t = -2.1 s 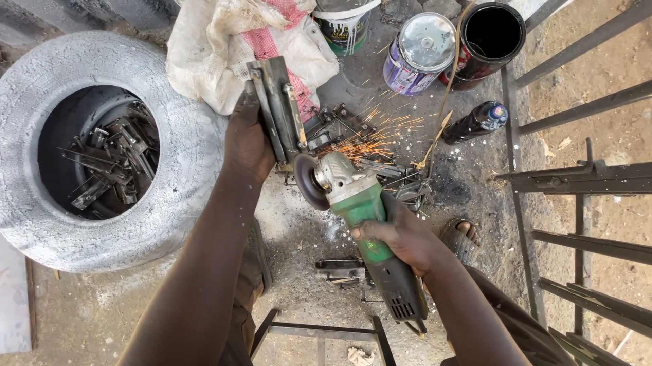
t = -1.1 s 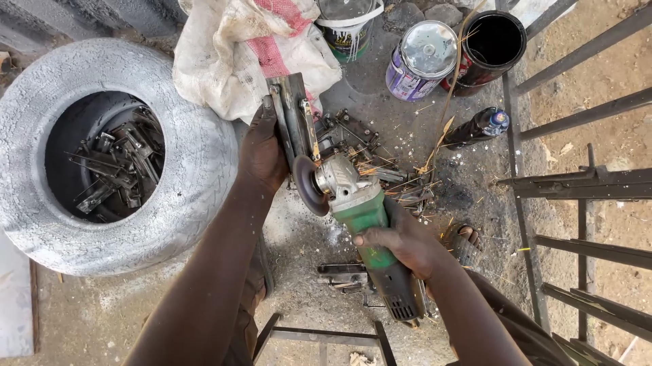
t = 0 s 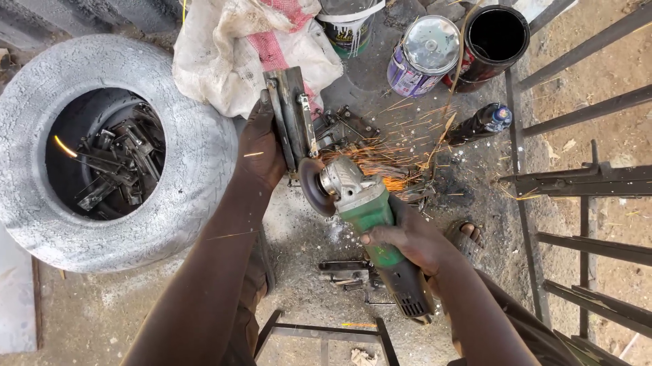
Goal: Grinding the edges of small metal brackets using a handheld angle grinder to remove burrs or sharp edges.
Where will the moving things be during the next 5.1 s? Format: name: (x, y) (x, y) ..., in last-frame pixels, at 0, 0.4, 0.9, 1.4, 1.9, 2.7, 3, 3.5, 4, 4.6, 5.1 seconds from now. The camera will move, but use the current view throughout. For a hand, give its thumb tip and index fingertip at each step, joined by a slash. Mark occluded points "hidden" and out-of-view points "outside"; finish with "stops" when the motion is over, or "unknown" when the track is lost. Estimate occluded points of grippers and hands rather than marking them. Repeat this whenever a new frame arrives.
left hand: (270, 95)/(283, 92) (274, 93)/(288, 91) (266, 93)/(277, 91) (269, 92)/(281, 93) (283, 103)/(293, 100) (324, 128)/(339, 136) (345, 139)/(357, 151) (361, 162)/(363, 157) (364, 186)/(364, 162) (356, 188)/(357, 164) (356, 181)/(361, 160)
right hand: (363, 238)/(362, 210) (364, 239)/(363, 207) (359, 246)/(365, 208) (362, 243)/(367, 204) (364, 229)/(378, 191) (382, 209)/(408, 179) (391, 197)/(425, 166) (408, 189)/(444, 163) (406, 192)/(438, 162) (401, 196)/(430, 169) (400, 195)/(429, 167)

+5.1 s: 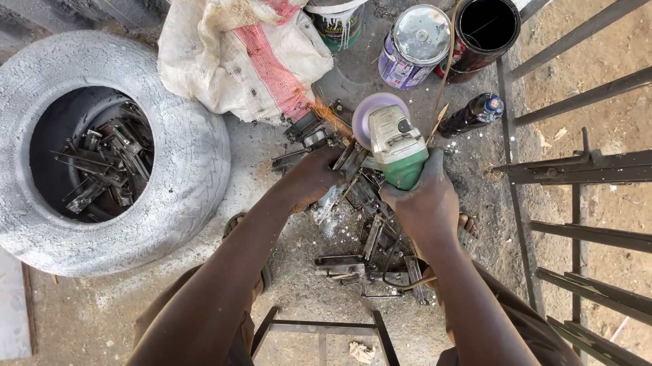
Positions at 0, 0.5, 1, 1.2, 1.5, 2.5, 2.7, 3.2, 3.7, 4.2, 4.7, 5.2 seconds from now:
left hand: (345, 176)/(350, 155) (343, 173)/(341, 146) (347, 171)/(342, 145) (347, 168)/(343, 143) (341, 180)/(347, 155) (339, 179)/(340, 162) (340, 178)/(341, 162) (339, 173)/(335, 155) (325, 155)/(327, 147) (278, 114)/(272, 122) (280, 118)/(275, 121) (284, 113)/(276, 112)
right hand: (390, 189)/(418, 159) (389, 192)/(416, 163) (389, 189)/(420, 160) (391, 189)/(424, 161) (389, 189)/(419, 163) (382, 196)/(410, 170) (387, 191)/(414, 166) (386, 195)/(412, 167) (387, 186)/(421, 161) (357, 207)/(385, 179) (361, 210)/(389, 182) (357, 213)/(385, 184)

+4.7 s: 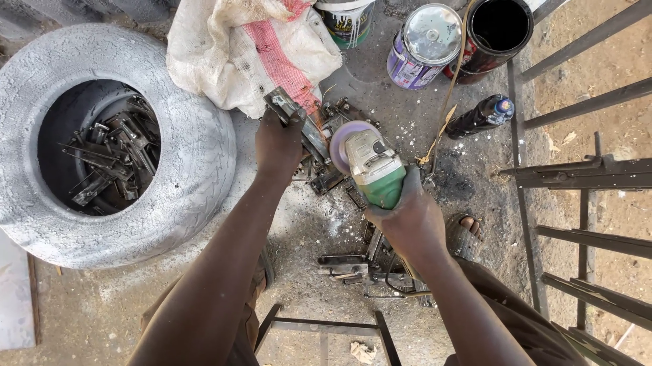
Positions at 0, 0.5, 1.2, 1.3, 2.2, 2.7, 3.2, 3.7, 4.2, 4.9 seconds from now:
left hand: (289, 114)/(283, 118) (293, 109)/(285, 109) (285, 102)/(279, 106) (282, 102)/(275, 107) (284, 105)/(278, 111) (278, 99)/(275, 102) (294, 97)/(291, 94) (295, 107)/(295, 113) (285, 102)/(284, 108) (289, 102)/(283, 104)
right hand: (369, 208)/(397, 181) (365, 211)/(393, 183) (359, 215)/(383, 185) (359, 215)/(387, 182) (357, 226)/(377, 193) (367, 212)/(386, 185) (384, 187)/(358, 189) (384, 199)/(363, 199) (354, 204)/(372, 186) (372, 201)/(407, 181)

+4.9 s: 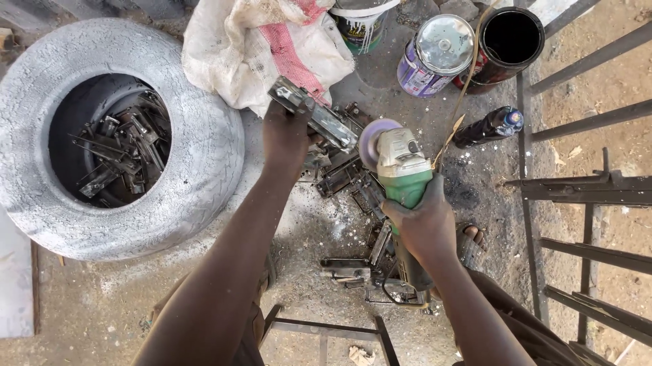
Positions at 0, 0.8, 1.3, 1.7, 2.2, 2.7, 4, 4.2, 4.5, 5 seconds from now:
steel latch bracket: hidden hidden hidden hidden hidden hidden (307, 158) (307, 158) (303, 159) (309, 176)
left hand: (306, 104)/(300, 105) (299, 90)/(319, 99) (322, 110)/(330, 119) (298, 117)/(312, 125) (286, 110)/(306, 118) (280, 105)/(297, 111) (248, 114)/(255, 112) (298, 142)/(295, 137) (313, 165)/(317, 142) (311, 184)/(313, 178)
right hand: (384, 205)/(418, 186) (382, 204)/(412, 177) (375, 214)/(401, 174) (379, 210)/(410, 175) (381, 208)/(417, 173) (379, 206)/(416, 179) (400, 191)/(424, 167) (398, 199)/(418, 173) (395, 211)/(410, 193) (400, 213)/(412, 197)

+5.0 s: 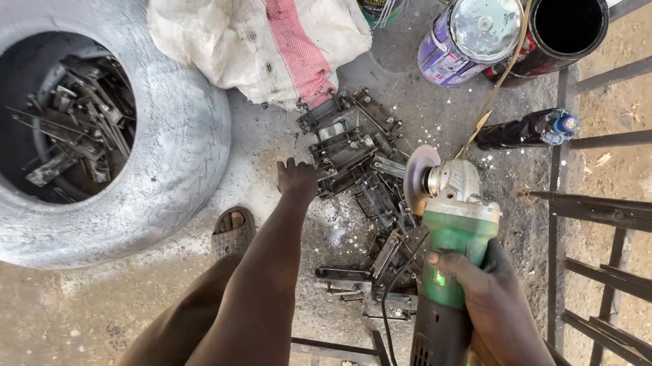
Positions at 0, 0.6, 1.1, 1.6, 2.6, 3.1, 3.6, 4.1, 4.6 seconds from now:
steel latch bracket: (306, 177) (321, 189) (363, 160) (319, 136) (361, 151) (370, 161) (374, 162) (377, 166) (379, 179)
left hand: (308, 186)/(310, 178) (260, 109)/(333, 110) (356, 108)/(371, 83) (348, 85)/(321, 104) (345, 87)/(365, 97) (351, 99)/(370, 100) (355, 105)/(372, 102) (356, 97)/(373, 109) (370, 115)/(383, 130)
right hand: (432, 257)/(447, 231) (493, 286)/(495, 251) (467, 249)/(462, 233) (459, 228)/(459, 217) (411, 286)/(417, 231) (414, 286)/(420, 234) (417, 293)/(418, 237) (398, 275)/(420, 242) (405, 265)/(426, 236)

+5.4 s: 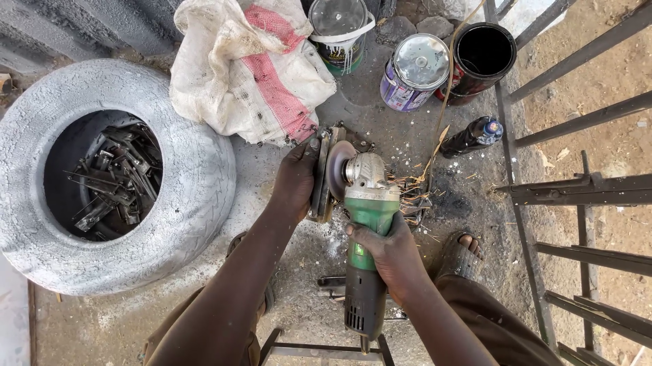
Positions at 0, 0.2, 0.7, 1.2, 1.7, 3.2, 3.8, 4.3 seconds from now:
steel latch bracket: (325, 175) (323, 170) (319, 166) (320, 164) (324, 168) (309, 183) stops
left hand: (319, 139)/(331, 144) (313, 138)/(325, 142) (308, 132)/(320, 136) (307, 129)/(320, 135) (318, 137)/(330, 142) (301, 154)/(307, 156) stops
right hand: (340, 225)/(360, 214) (338, 224)/(359, 213) (337, 227)/(359, 212) (344, 221)/(367, 206) (350, 210)/(374, 196) (350, 236)/(373, 197) (354, 238)/(372, 199) (354, 240)/(372, 199)

